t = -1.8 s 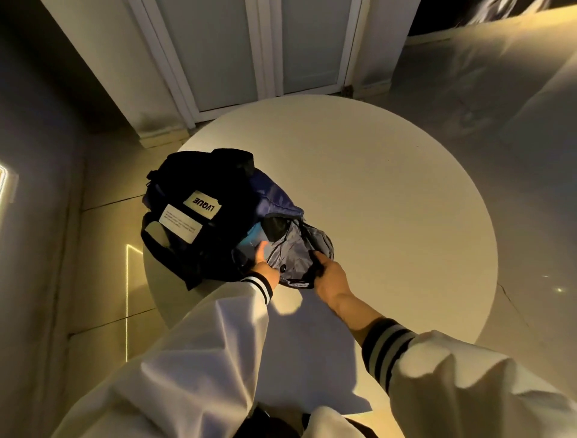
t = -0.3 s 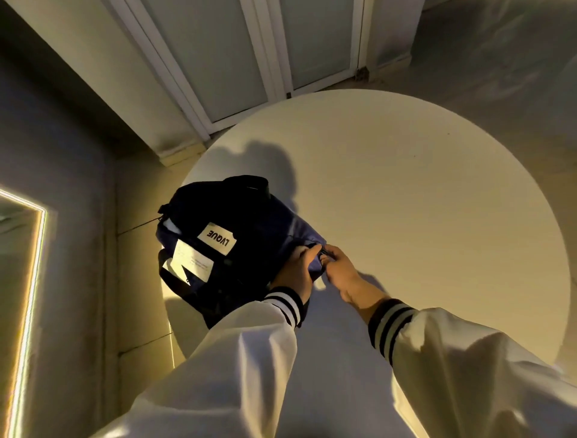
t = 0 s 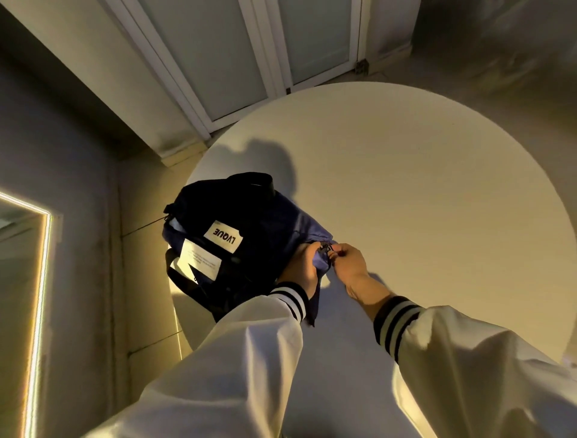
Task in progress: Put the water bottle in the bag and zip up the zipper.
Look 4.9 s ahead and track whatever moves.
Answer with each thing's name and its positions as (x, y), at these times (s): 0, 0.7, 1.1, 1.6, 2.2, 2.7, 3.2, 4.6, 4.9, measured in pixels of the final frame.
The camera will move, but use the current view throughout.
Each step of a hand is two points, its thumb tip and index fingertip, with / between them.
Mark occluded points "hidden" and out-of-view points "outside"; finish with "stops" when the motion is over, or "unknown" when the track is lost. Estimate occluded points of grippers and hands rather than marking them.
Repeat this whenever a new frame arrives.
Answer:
navy duffel bag: (242, 244) (234, 248) (231, 249) (231, 247) (231, 243) (229, 248) (225, 253) (237, 252) (247, 254)
left hand: (308, 260)/(312, 242) (310, 263)/(319, 249) (293, 259)/(303, 240) (300, 259)/(307, 249) (298, 251)/(302, 246) (288, 264)/(295, 260) (277, 282)/(282, 273) (294, 276)/(302, 246) (301, 284)/(313, 255)
right hand: (337, 256)/(328, 252) (337, 266)/(323, 263) (321, 264)/(309, 268) (309, 262)/(303, 263) (312, 264)/(309, 241) (299, 268)/(297, 250) (294, 278)/(282, 262) (313, 270)/(300, 257) (330, 288)/(314, 271)

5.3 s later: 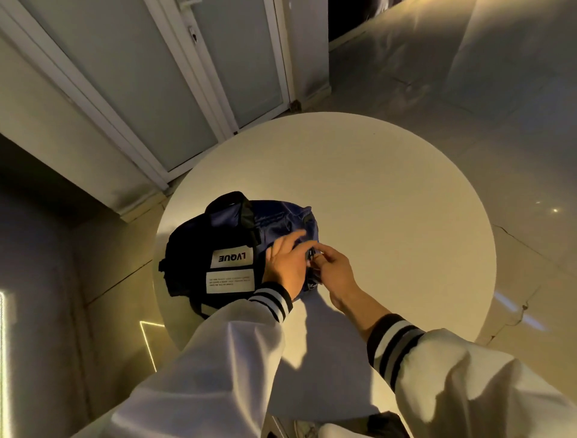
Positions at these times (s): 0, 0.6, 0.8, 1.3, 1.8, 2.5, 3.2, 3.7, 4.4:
navy duffel bag: (240, 255) (241, 253) (240, 253) (240, 256) (241, 256) (244, 256) (245, 256) (246, 260) (258, 262)
left hand: (299, 256)/(312, 237) (292, 260)/(309, 237) (294, 268)/(315, 241) (297, 288)/(315, 256) (291, 291)/(307, 258) (305, 292)/(319, 267) (300, 291)/(308, 286) (298, 300)/(307, 282) (320, 282)/(327, 256)
right hand: (320, 261)/(307, 248) (320, 278)/(311, 274) (326, 288)/(317, 285) (326, 274)/(316, 273) (321, 282)/(314, 284) (332, 298)/(319, 291) (328, 299)/(324, 300) (322, 289)/(313, 284) (334, 259)/(337, 248)

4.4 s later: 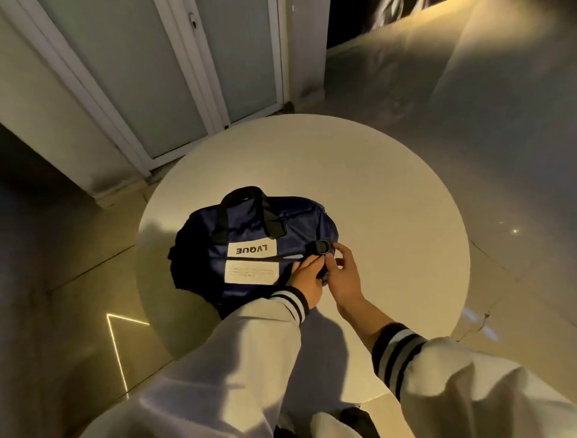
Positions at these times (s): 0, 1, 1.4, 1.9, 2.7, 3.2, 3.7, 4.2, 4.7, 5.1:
navy duffel bag: (253, 252) (279, 261) (280, 267) (287, 270) (285, 273) (283, 273) (283, 275) (285, 272) (286, 266) (287, 266)
left hand: (313, 276)/(321, 251) (208, 290)/(208, 279) (212, 305)/(218, 302) (235, 310)/(241, 300) (223, 308)/(217, 305) (222, 314)/(225, 301) (216, 313)/(217, 306) (264, 294)/(268, 287) (308, 275)/(313, 255) (310, 265)/(312, 252)
right hand: (329, 254)/(332, 244) (219, 286)/(215, 280) (225, 290)/(217, 288) (250, 293)/(243, 292) (235, 304)/(223, 307) (242, 304)/(232, 306) (272, 291)/(264, 290) (287, 288)/(279, 286) (325, 270)/(311, 263) (373, 234)/(363, 230)

